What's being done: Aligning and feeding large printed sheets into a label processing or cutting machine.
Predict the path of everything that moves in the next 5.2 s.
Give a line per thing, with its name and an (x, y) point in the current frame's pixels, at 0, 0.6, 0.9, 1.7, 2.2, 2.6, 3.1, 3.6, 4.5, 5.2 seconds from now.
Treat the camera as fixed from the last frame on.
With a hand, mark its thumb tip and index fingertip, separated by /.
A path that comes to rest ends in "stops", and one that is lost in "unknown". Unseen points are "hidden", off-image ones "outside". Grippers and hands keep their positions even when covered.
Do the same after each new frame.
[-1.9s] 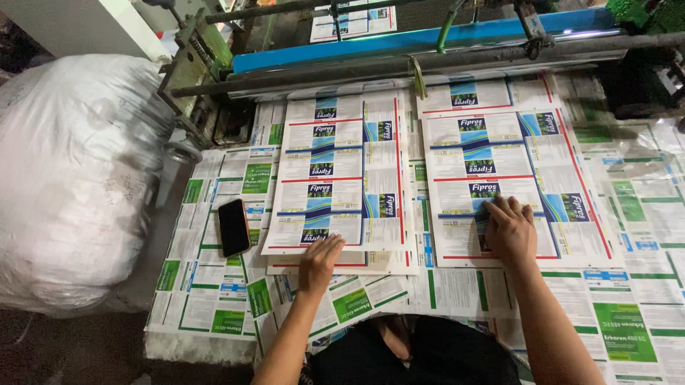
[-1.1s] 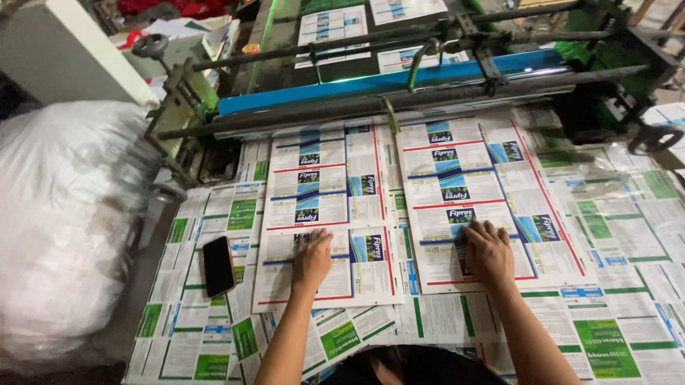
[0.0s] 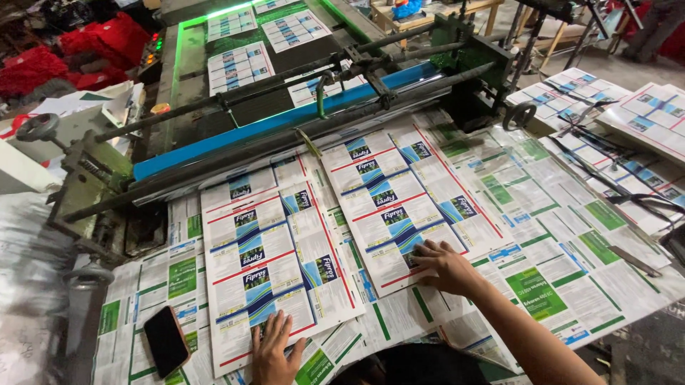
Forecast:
printed Fipros label sheet: (409, 203) (408, 193) (403, 201) (392, 175) (375, 150) stops
printed Fipros label sheet: (280, 276) (280, 276) (280, 276) (280, 276) (280, 276) (319, 248) (283, 235) (254, 223) (362, 173) (362, 173)
printed Fipros label sheet: hidden (420, 211) (420, 211) (420, 211) (420, 211) (420, 211) (420, 211) (420, 211) (420, 211) (419, 194)
left hand: (303, 338)/(289, 316) (297, 336)/(289, 320) (298, 337)/(291, 320) (298, 341)/(290, 325) (289, 338)/(284, 319) (266, 314)/(267, 313) (282, 342)/(288, 327) (276, 312)/(283, 301) unknown
right hand: (422, 285)/(407, 257) (425, 255)/(417, 253) (432, 277)/(412, 266) (410, 248)/(386, 224) (400, 244)/(394, 222) (402, 237)/(393, 222) (400, 244)/(394, 227) (405, 236)/(396, 225) (407, 240)/(400, 223) (425, 277)/(417, 256)

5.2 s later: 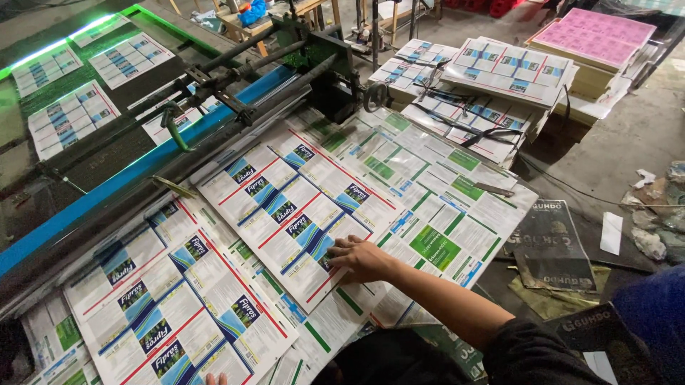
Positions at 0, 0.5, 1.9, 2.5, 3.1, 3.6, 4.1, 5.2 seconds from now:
printed Fipros label sheet: (300, 212) (301, 208) (292, 197) (251, 168) stops
printed Fipros label sheet: (187, 315) (187, 315) (187, 315) (187, 315) (160, 332) (162, 320) (155, 294) (81, 183)
printed Fipros label sheet: hidden hidden (302, 251) (302, 251) (302, 251) (302, 251) (302, 251) (301, 212)
right hand: (339, 284)/(326, 266) (336, 266)/(335, 264) (332, 249)/(313, 245) (327, 249)/(308, 231) (325, 252)/(311, 239) (319, 245)/(309, 234) (324, 245)/(314, 233) (342, 277)/(333, 263)

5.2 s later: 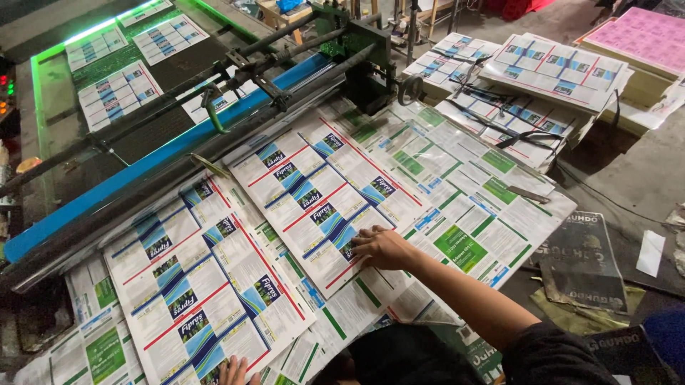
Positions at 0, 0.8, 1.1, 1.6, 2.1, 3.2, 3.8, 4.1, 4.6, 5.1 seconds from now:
printed Fipros label sheet: (326, 198) (316, 201) (311, 193) (311, 181) (201, 103) stops
printed Fipros label sheet: (214, 305) (214, 305) (214, 305) (214, 305) (200, 297) (156, 287) (146, 270) (132, 246) stops
printed Fipros label sheet: hidden hidden (276, 266) (276, 266) (276, 266) (276, 266) (276, 266) (276, 266) (283, 213) (289, 201)
left hand: (263, 367)/(249, 349) (247, 370)/(244, 366) (245, 365)/(243, 362) (246, 368)/(244, 365) (235, 363)/(233, 365) (215, 354)/(221, 340) (209, 324)/(211, 307) (236, 337)/(228, 325) (265, 356)/(239, 336) (257, 355)/(244, 338)
right hand: (360, 266)/(352, 253) (368, 256)/(353, 255) (361, 250)/(345, 245) (345, 235)/(327, 226) (341, 234)/(328, 218) (335, 230)/(328, 218) (337, 230)/(329, 217) (337, 231)/(329, 217) (351, 256)/(341, 236) (353, 250)/(349, 250)

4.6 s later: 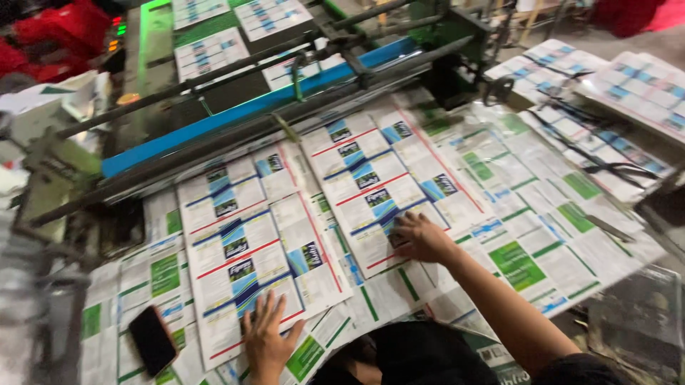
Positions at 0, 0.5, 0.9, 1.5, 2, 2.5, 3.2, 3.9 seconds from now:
printed Fipros label sheet: (391, 184) (400, 173) (359, 186) (356, 171) (340, 148) stops
printed Fipros label sheet: (268, 273) (268, 273) (268, 273) (268, 273) (228, 255) (232, 247) (230, 220) (236, 199)
left hand: (302, 320)/(282, 296) (295, 317)/(285, 299) (294, 321)/(291, 316) (293, 323)/(291, 314) (281, 315)/(280, 315) (278, 323)/(281, 312) (261, 277)/(266, 269) (301, 323)/(288, 304)
right hand: (400, 247)/(394, 225) (405, 241)/(400, 241) (418, 247)/(404, 244) (401, 233)/(384, 222) (387, 222)/(381, 201) (387, 220)/(384, 202) (387, 219)/(385, 202) (393, 231)/(388, 212)

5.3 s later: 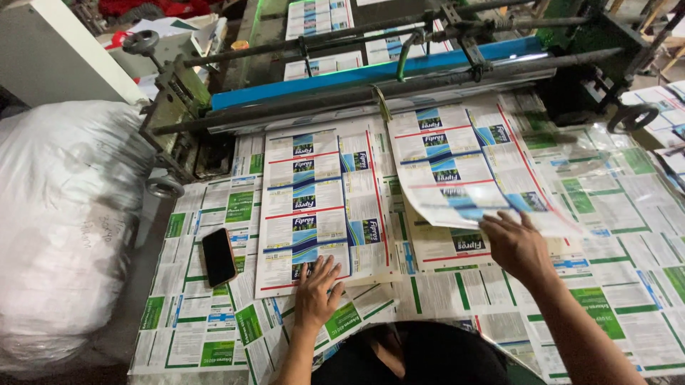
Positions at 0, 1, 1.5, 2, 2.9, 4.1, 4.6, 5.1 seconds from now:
printed Fipros label sheet: (476, 171) (472, 151) (457, 127) (457, 127) (457, 127) hidden hidden hidden
printed Fipros label sheet: (324, 205) (324, 205) (323, 200) (321, 203) (322, 163) (324, 63) stops
printed Fipros label sheet: (471, 246) (471, 246) (471, 246) (471, 246) (471, 246) (483, 182) (477, 175) (476, 171)
left hand: (342, 281)/(338, 265) (345, 283)/(338, 267) (324, 259)/(326, 259) (328, 282)/(335, 271) (335, 239)/(335, 233) (340, 279)/(335, 263) (339, 282)/(338, 271) (342, 284)/(339, 275)
right hand: (489, 234)/(475, 233) (469, 233)/(455, 210) (468, 227)/(465, 207) (467, 224)/(466, 209) (467, 224)/(467, 208) (469, 268)/(464, 244) (486, 234)/(478, 232) (477, 249)/(463, 239)

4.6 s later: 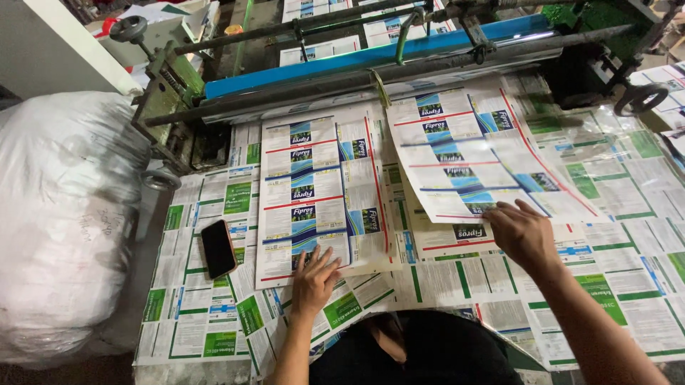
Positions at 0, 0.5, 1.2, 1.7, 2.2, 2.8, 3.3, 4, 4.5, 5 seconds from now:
printed Fipros label sheet: (482, 158) (480, 153) (468, 128) (448, 100) (448, 100) (448, 100) (448, 100) hidden hidden hidden
printed Fipros label sheet: (324, 196) (324, 196) (324, 196) (331, 166) (326, 159) (319, 141) (322, 123) stops
printed Fipros label sheet: (466, 240) (466, 240) (466, 240) (466, 240) (466, 240) (466, 240) (483, 160) (479, 157) (478, 155) (481, 141)
left hand: (341, 270)/(339, 259) (344, 273)/(340, 264) (338, 266)/(336, 263) (327, 253)/(331, 245) (322, 242)/(329, 238) (324, 229)/(330, 222) (342, 276)/(333, 256) (336, 271)/(334, 262) (328, 273)/(330, 268) (326, 273)/(330, 268)
right hand: (488, 220)/(481, 217) (480, 234)/(465, 225) (467, 216)/(460, 190) (464, 207)/(462, 194) (465, 206)/(463, 194) (463, 208)/(460, 193) (467, 259)/(462, 231) (476, 231)/(470, 227) (481, 240)/(462, 230) (467, 216)/(454, 202)

